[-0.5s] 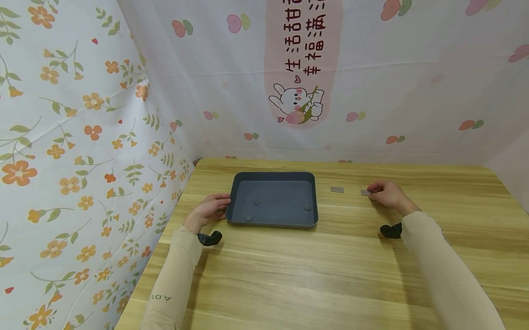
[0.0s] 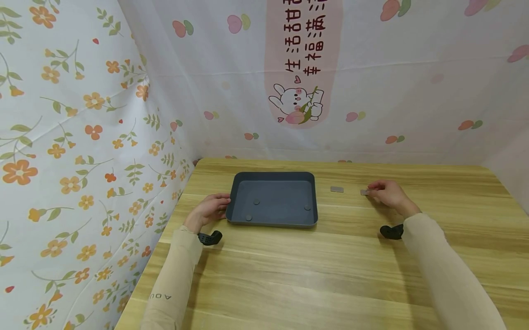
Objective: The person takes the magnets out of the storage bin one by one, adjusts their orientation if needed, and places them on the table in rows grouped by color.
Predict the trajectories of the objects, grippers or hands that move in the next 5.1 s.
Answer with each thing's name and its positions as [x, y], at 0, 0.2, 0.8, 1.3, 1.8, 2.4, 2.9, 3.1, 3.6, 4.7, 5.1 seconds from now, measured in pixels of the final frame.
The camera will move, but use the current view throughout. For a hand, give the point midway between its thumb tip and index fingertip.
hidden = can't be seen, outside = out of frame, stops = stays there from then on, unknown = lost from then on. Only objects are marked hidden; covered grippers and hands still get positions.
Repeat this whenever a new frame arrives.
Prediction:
right hand: [371, 190] [367, 187] [344, 185] [329, 190] [318, 197] [311, 204] [310, 207] stops

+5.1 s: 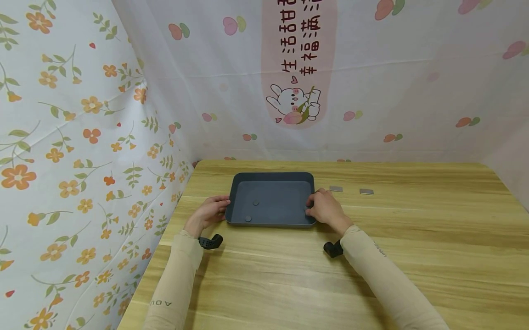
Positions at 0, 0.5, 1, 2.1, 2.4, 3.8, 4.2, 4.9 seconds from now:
dark round magnet: [307, 208] [306, 209] [306, 210] [307, 210] [307, 210] [315, 204] [319, 201] [329, 203]
right hand: [310, 210] [310, 212] [311, 213] [311, 214] [311, 213] [318, 207] [322, 206] [332, 207]

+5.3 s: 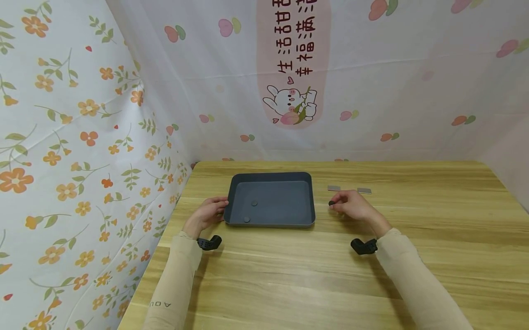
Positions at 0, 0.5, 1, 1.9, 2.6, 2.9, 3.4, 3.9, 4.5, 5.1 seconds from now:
right hand: [335, 207] [333, 205] [330, 203] [331, 199] [332, 199] [333, 200] [333, 200] [324, 192] [285, 200] [259, 213]

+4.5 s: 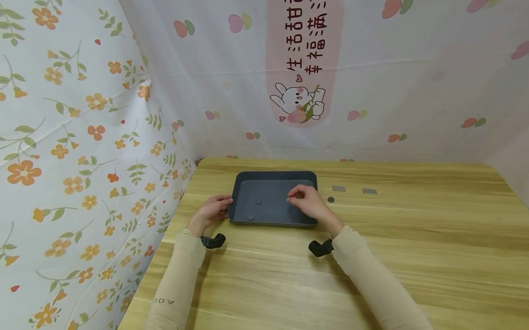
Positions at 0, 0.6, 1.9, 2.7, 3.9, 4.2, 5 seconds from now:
right hand: [291, 199] [264, 212] [252, 217] stops

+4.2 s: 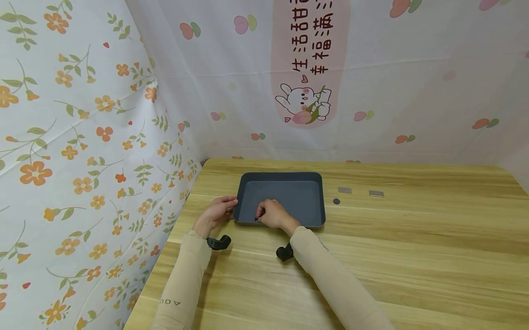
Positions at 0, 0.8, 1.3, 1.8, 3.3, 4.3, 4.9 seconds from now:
dark round magnet: [257, 218] [257, 218] [259, 217] [260, 215] [265, 206] [273, 202] [280, 197]
right hand: [260, 221] [260, 220] [260, 219] [260, 216] [265, 204] [274, 203] [279, 199]

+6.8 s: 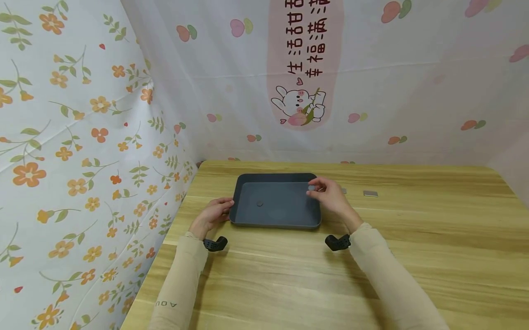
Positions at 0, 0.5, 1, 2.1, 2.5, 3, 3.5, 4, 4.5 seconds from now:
dark round magnet: [311, 188] [322, 189] [330, 190] [341, 196] [343, 198] stops
right hand: [311, 189] [323, 189] [330, 191] [342, 197] [343, 198] [346, 199] stops

